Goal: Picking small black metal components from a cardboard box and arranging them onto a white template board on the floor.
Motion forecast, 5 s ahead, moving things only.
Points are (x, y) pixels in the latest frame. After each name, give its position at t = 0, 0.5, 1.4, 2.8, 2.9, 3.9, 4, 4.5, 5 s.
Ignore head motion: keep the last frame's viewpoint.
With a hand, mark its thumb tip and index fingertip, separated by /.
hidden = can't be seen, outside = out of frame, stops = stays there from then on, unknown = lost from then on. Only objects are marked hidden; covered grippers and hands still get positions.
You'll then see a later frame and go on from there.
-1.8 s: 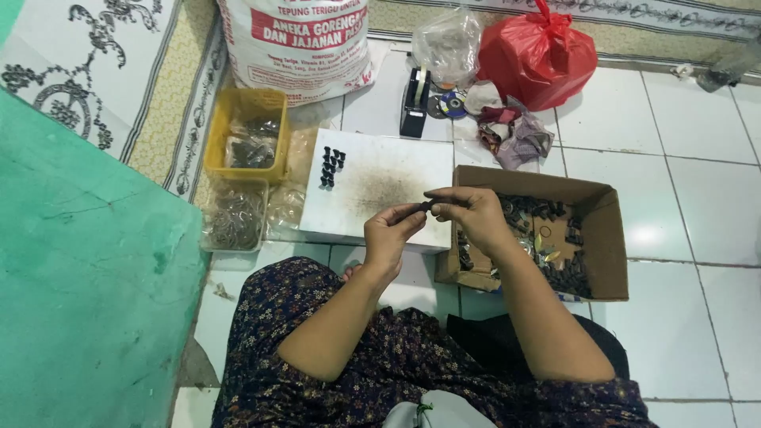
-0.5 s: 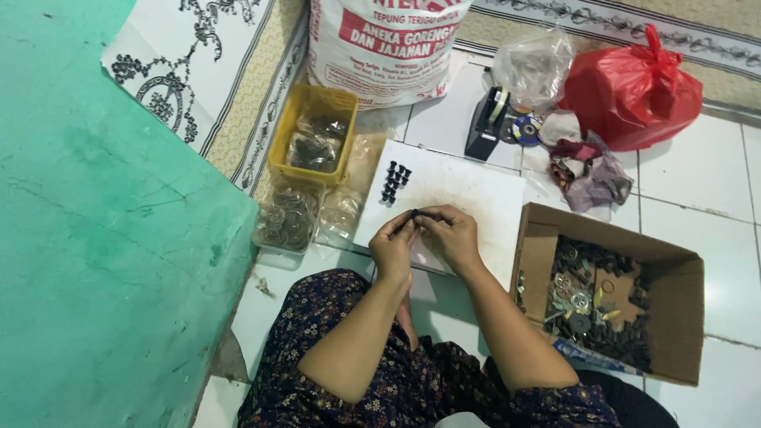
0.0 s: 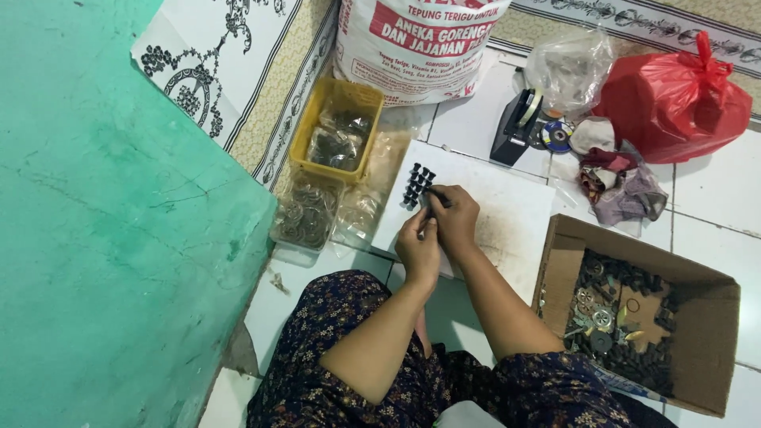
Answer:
left hand: (433, 221)/(427, 208) (434, 222)/(427, 208) (585, 315)/(595, 311) (590, 308)/(586, 298) (588, 308)/(581, 297) (607, 303)/(592, 291) (608, 304)/(593, 290) (603, 301)/(591, 288) (612, 300)/(601, 289)
right hand: (431, 196)/(431, 189) (432, 200)/(433, 190) (615, 324)/(621, 317) (610, 317)/(617, 312) (604, 321)/(611, 315) (604, 311)/(607, 300) (604, 312)/(607, 300) (611, 311)/(616, 299) (608, 309)/(615, 298)

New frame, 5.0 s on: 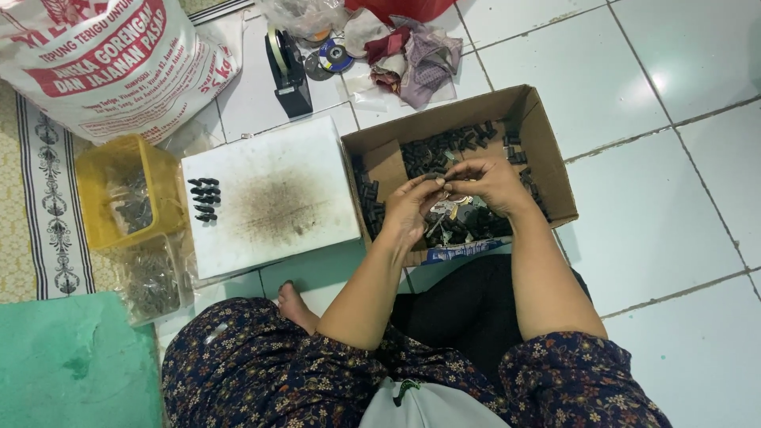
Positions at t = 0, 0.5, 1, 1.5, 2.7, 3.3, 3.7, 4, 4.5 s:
small black metal component: (441, 182) (434, 188) (405, 209) (346, 249) (304, 239) (259, 225) (213, 212) stops
left hand: (441, 182)/(433, 177) (436, 187)/(429, 184) (401, 210)/(393, 190) (355, 254)/(347, 236) (325, 238)/(318, 227) (271, 227)/(267, 218) (189, 232)/(179, 226) (186, 228)/(176, 219) (187, 227)/(175, 218)
right hand: (450, 190)/(452, 175) (461, 171)/(464, 165) (459, 175)/(466, 159) (366, 226)/(369, 209) (327, 231)/(317, 224) (279, 224)/(279, 212) (236, 216)/(236, 207) (230, 209)/(231, 201) (233, 210)/(235, 204)

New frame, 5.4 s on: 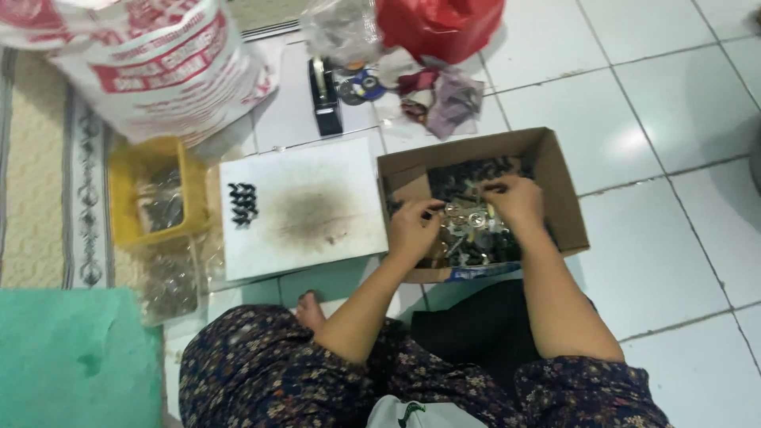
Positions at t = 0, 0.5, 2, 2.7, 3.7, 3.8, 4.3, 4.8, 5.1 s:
small black metal component: hidden hidden hidden (459, 215) (376, 230) (374, 230) (366, 230) (365, 231) (367, 225)
left hand: (437, 215)/(440, 204) (477, 234)/(481, 229) (456, 206)/(457, 204) (460, 221)/(453, 213) (368, 232)/(368, 225) (367, 230)/(367, 224) stops
right hand: (483, 197)/(486, 189) (534, 216)/(539, 215) (498, 200)/(497, 196) (493, 202)/(493, 202) (387, 229)/(389, 224) (384, 228)/(386, 223) (373, 225)/(377, 223) (375, 224)/(372, 221) (376, 221)/(378, 218)

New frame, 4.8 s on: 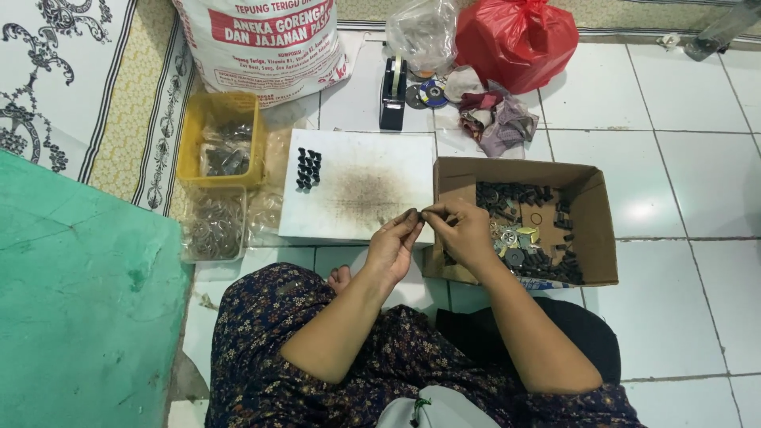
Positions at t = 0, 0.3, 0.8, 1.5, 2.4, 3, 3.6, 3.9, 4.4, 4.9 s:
small black metal component: (421, 215) (422, 211) (414, 211) (364, 210) (310, 187) stops
left hand: (411, 215)/(413, 213) (412, 216)/(413, 211) (405, 216)/(407, 213) (348, 211)/(349, 210) (301, 195)/(297, 191) (303, 195)/(299, 192) (389, 221)/(385, 203) (468, 249)/(474, 235) (496, 229)/(496, 223) (528, 207)/(523, 201)
right hand: (430, 211)/(427, 209) (428, 211)/(429, 209) (419, 210)/(420, 209) (365, 213)/(369, 204) (315, 190)/(318, 183) (322, 192)/(322, 183) (440, 202)/(443, 192) (521, 226)/(524, 219) (511, 223)/(512, 215) (523, 210)/(520, 206)

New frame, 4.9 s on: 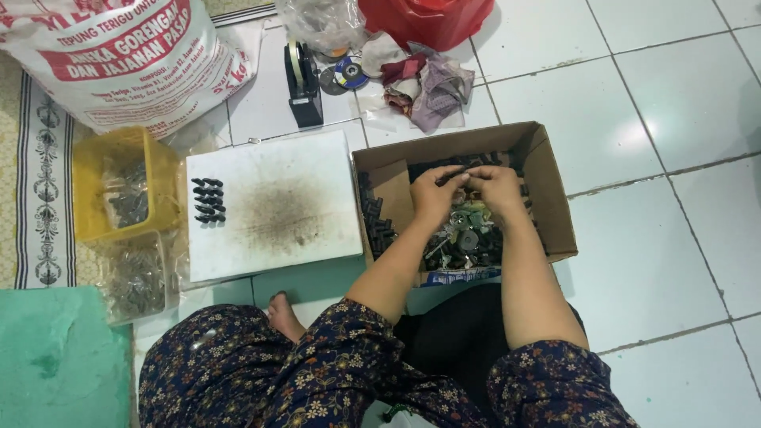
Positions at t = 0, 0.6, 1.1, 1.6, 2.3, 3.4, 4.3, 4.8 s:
small black metal component: (465, 174) (439, 198) (436, 196) (377, 223) (341, 226) (349, 233) (275, 224) (239, 177)
left hand: (467, 178)/(461, 172) (439, 197)/(429, 194) (437, 201)/(430, 191) (383, 231)/(370, 216) (342, 237)/(335, 227) (343, 235)/(341, 227) (265, 225)/(269, 221) (267, 221)/(260, 211)
right hand: (468, 179)/(465, 176) (468, 192)/(475, 189) (457, 178)/(462, 172) (388, 209)/(394, 193) (348, 228)/(346, 220) (354, 234)/(355, 224) (279, 229)/(282, 218) (243, 182)/(245, 175)

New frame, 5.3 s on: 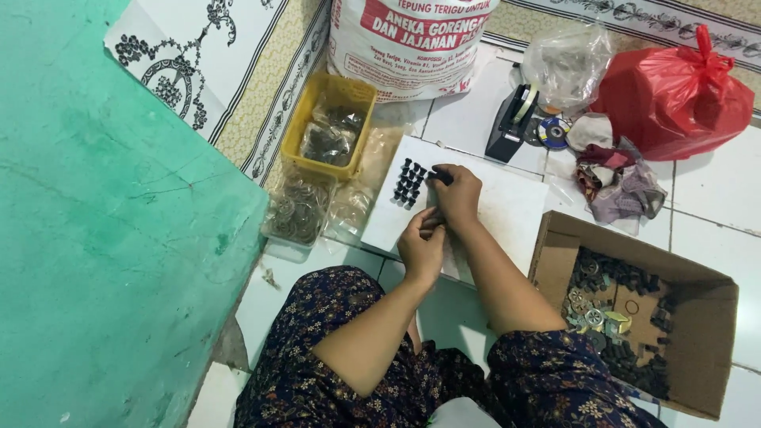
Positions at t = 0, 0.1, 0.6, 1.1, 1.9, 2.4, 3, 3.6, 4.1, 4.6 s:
small black metal component: hidden hidden hidden hidden (603, 309) (598, 308) (587, 310) (599, 304) (600, 296) (588, 303)
left hand: (443, 229)/(437, 211) (445, 232)/(440, 215) (494, 286)/(499, 270) (587, 343)/(595, 334) (615, 314)/(605, 299) (601, 315)/(592, 305) (584, 314)/(587, 307) (604, 300)/(592, 302) (604, 296)/(594, 296) (595, 303)/(581, 296)
right hand: (432, 182)/(436, 170) (435, 185)/(440, 171) (532, 248)/(540, 234) (619, 347)/(631, 348) (603, 315)/(601, 305) (626, 326)/(623, 331) (614, 312)/(615, 308) (609, 315)/(615, 304) (609, 306)/(614, 295) (622, 307)/(632, 302)

